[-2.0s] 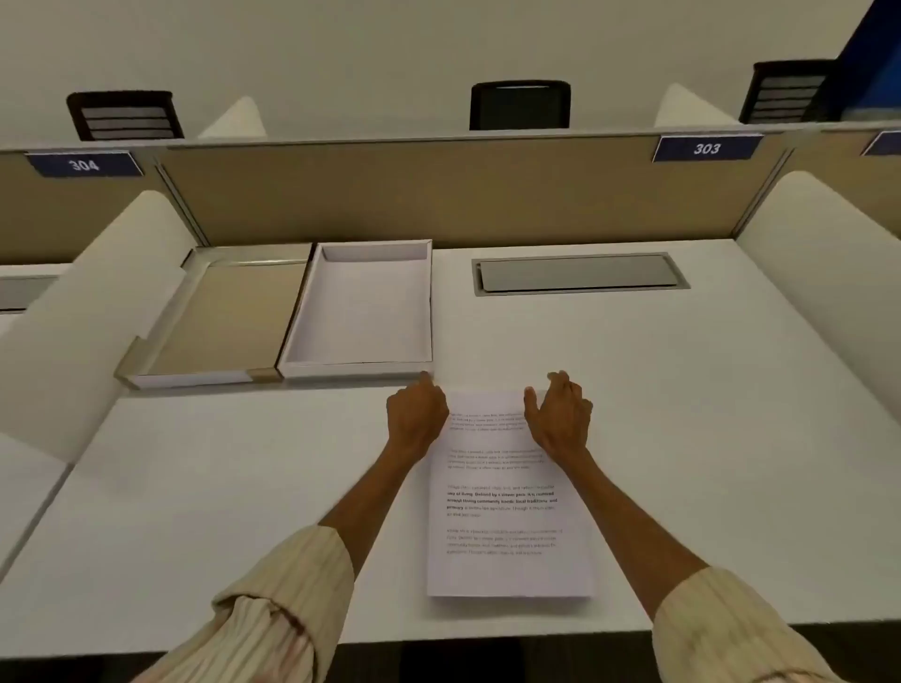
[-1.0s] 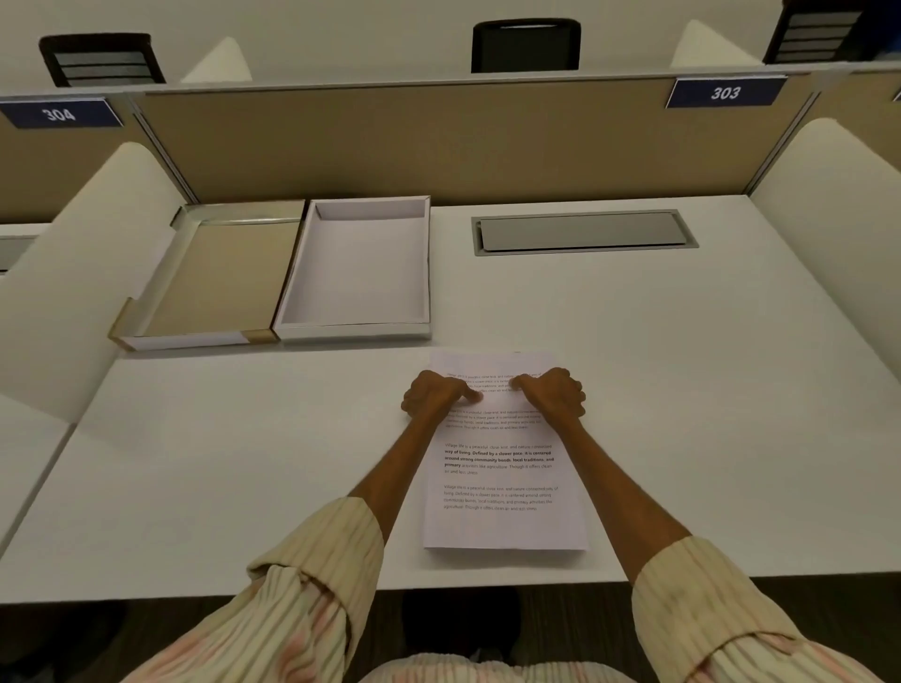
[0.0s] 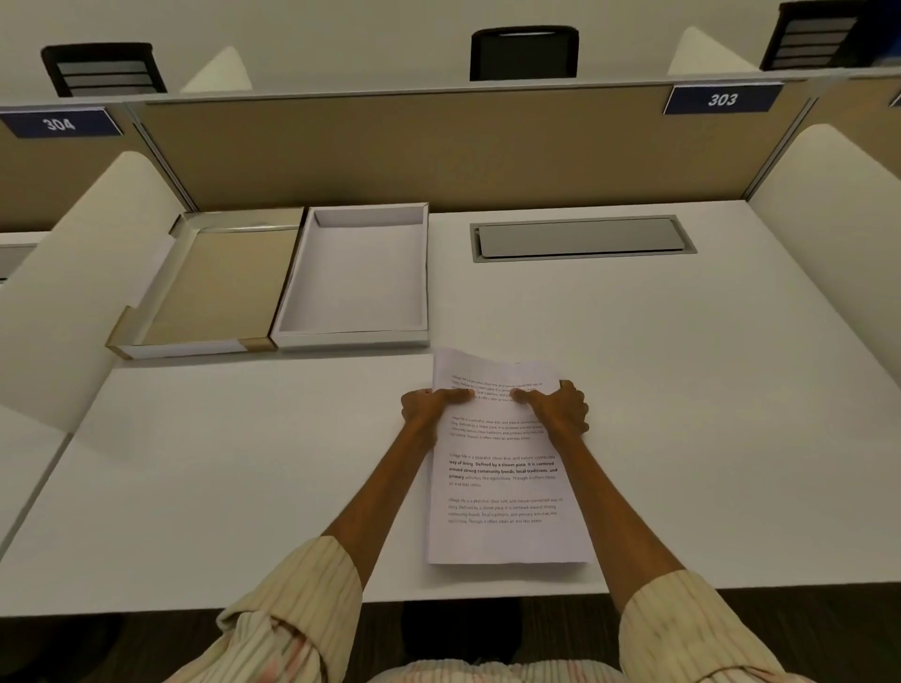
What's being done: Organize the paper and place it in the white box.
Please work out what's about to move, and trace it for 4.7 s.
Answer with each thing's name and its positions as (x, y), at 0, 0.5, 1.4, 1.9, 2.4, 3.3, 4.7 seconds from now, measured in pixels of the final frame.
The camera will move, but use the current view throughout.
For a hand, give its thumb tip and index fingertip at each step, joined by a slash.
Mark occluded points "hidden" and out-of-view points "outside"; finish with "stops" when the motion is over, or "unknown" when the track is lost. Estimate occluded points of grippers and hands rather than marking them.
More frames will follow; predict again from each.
stack of printed paper: (503, 452) (493, 401) (479, 375) (464, 375) (440, 359) (346, 264) (359, 268)
left hand: (476, 400)/(458, 402) (468, 347)/(458, 329) (452, 361)/(434, 344) (442, 356)/(419, 361) (410, 342)/(402, 348) (317, 264)/(312, 263) (327, 274)/(321, 275)
right hand: (513, 392)/(558, 391) (533, 342)/(534, 339) (501, 365)/(513, 351) (487, 354)/(505, 362) (468, 342)/(477, 345) (380, 259)/(390, 262) (388, 264)/(400, 262)

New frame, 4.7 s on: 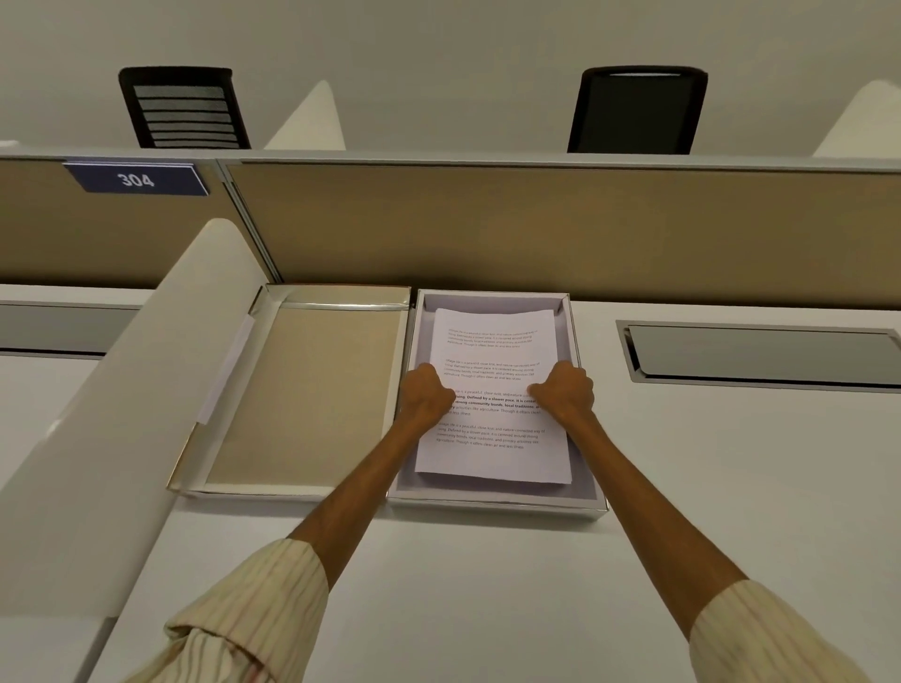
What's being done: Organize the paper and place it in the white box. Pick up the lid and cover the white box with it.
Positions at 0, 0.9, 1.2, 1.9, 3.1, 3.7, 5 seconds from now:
gold-edged box lid: (304, 390) (304, 390) (304, 390) (304, 390) (302, 370) (368, 307) (491, 374)
left hand: (450, 392)/(440, 390) (447, 392)/(440, 402) (439, 393)/(430, 386) (282, 468)/(279, 451) (288, 463)/(242, 456) (385, 443)/(322, 407) (437, 448)/(389, 440)
right hand: (529, 383)/(546, 383) (531, 381)/(548, 387) (524, 377)/(539, 378) (345, 474)/(361, 433) (331, 488)/(340, 478) (369, 306)/(381, 304) (588, 417)/(586, 415)

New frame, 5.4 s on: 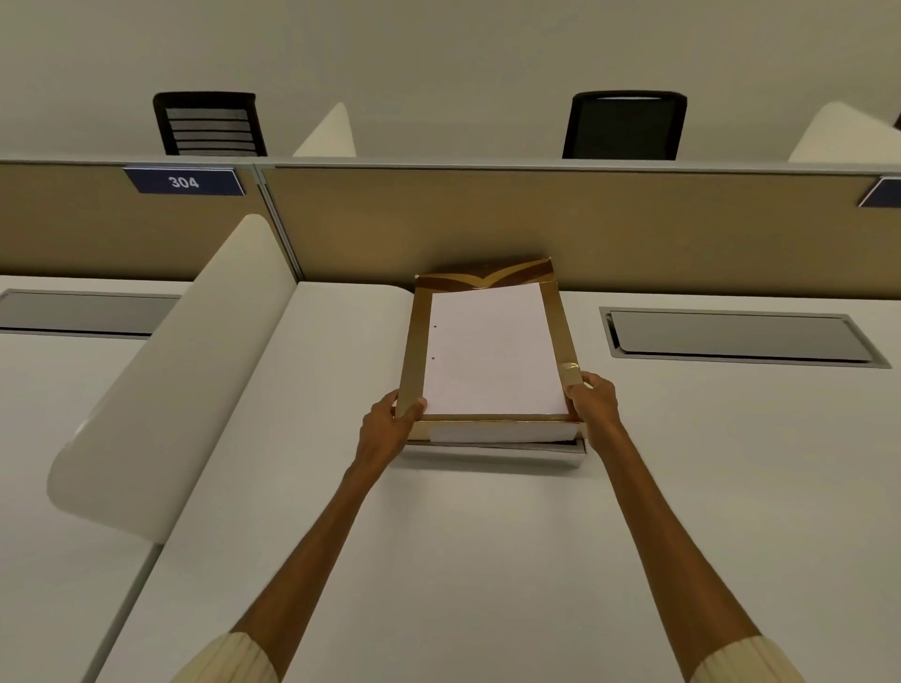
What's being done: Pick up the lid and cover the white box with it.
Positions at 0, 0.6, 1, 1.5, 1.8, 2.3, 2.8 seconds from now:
gold-edged box lid: (490, 346) (498, 349) (492, 361) (491, 366) stops
left hand: (423, 399)/(404, 392) (423, 395)/(408, 381) (411, 410)/(404, 404) (414, 425)/(409, 418) (418, 403)/(406, 383) (413, 374)/(406, 368) (414, 319)/(410, 322)
right hand: (569, 379)/(573, 375) (580, 383)/(572, 391) (573, 393)/(574, 393) (568, 407)/(575, 402) (562, 390)/(586, 381) (565, 367)/(570, 371) (562, 318)/(562, 324)

